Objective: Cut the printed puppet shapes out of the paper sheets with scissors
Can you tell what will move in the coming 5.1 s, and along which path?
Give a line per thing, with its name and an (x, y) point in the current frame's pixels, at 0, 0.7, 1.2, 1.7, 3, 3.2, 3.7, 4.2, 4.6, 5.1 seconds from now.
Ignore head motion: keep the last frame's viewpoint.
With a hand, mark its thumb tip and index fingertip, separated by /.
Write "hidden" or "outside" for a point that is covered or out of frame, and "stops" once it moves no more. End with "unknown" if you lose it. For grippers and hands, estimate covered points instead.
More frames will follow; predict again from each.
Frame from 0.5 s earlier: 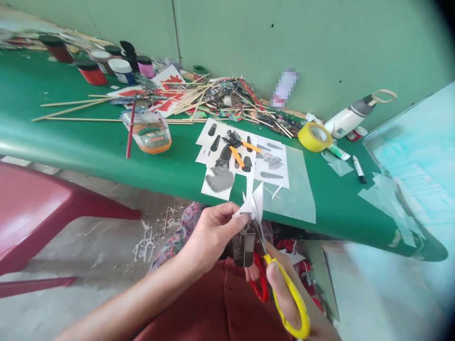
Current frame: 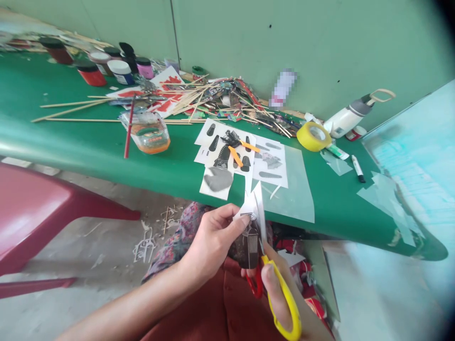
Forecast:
scissors with yellow and red handles: (267, 265) (270, 263) (269, 265) hidden (280, 267) (280, 266) stops
dark printed paper puppet piece: (250, 231) (250, 232) (252, 232) (247, 228) (234, 232) stops
right hand: (261, 270)/(254, 240) (263, 264)/(252, 237) (263, 260)/(243, 234) unknown

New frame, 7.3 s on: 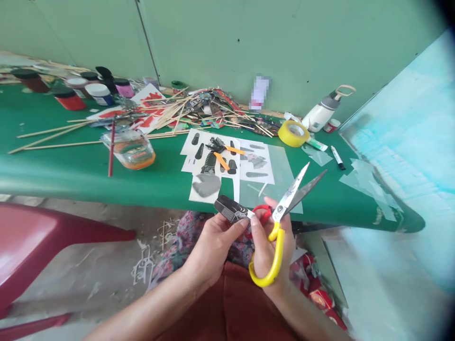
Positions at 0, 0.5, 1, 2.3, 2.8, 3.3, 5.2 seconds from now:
scissors with yellow and red handles: (277, 222) (266, 245) (258, 260) (260, 260) (258, 258) stops
dark printed paper puppet piece: (232, 209) (218, 202) (220, 202) (223, 203) stops
left hand: (252, 219)/(250, 221) (232, 214)/(229, 222) (234, 218)/(230, 225) (237, 221)/(234, 228) stops
right hand: (256, 216)/(265, 201) (253, 244)/(250, 234) (251, 263)/(239, 243) (249, 262)/(240, 246) (250, 257)/(238, 246) (249, 261)/(236, 242) (255, 256)/(240, 247)

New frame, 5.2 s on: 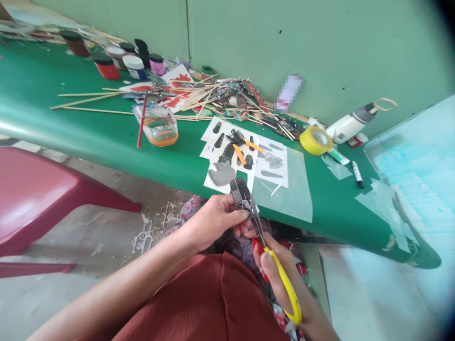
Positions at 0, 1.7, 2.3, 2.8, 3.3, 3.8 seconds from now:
scissors with yellow and red handles: (267, 252) hidden (273, 260) (278, 256) (274, 261) (272, 259)
dark printed paper puppet piece: (241, 195) (237, 201) (241, 204) (250, 217) (252, 225) (248, 228)
left hand: (252, 214)/(249, 219) (247, 206)/(241, 211) (251, 210)/(245, 213) (257, 213)/(250, 217) (261, 215)/(248, 221) (260, 217)/(247, 221)

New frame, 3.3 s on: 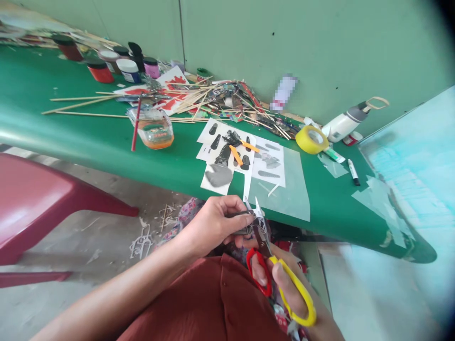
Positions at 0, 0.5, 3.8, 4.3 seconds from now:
dark printed paper puppet piece: (248, 225) (244, 229) (241, 229) (240, 231)
right hand: (270, 262)/(249, 265) (262, 258)/(247, 251) (257, 258)/(250, 265) (258, 261)/(246, 256)

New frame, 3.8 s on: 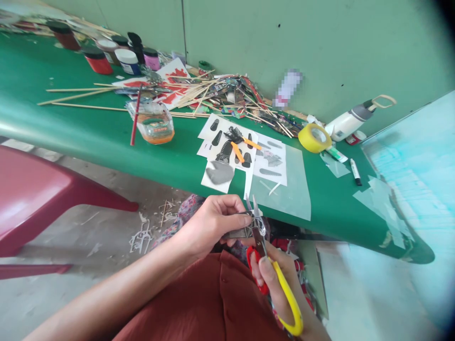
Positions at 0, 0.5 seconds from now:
right hand: (258, 257)/(251, 264) (260, 260)/(246, 255)

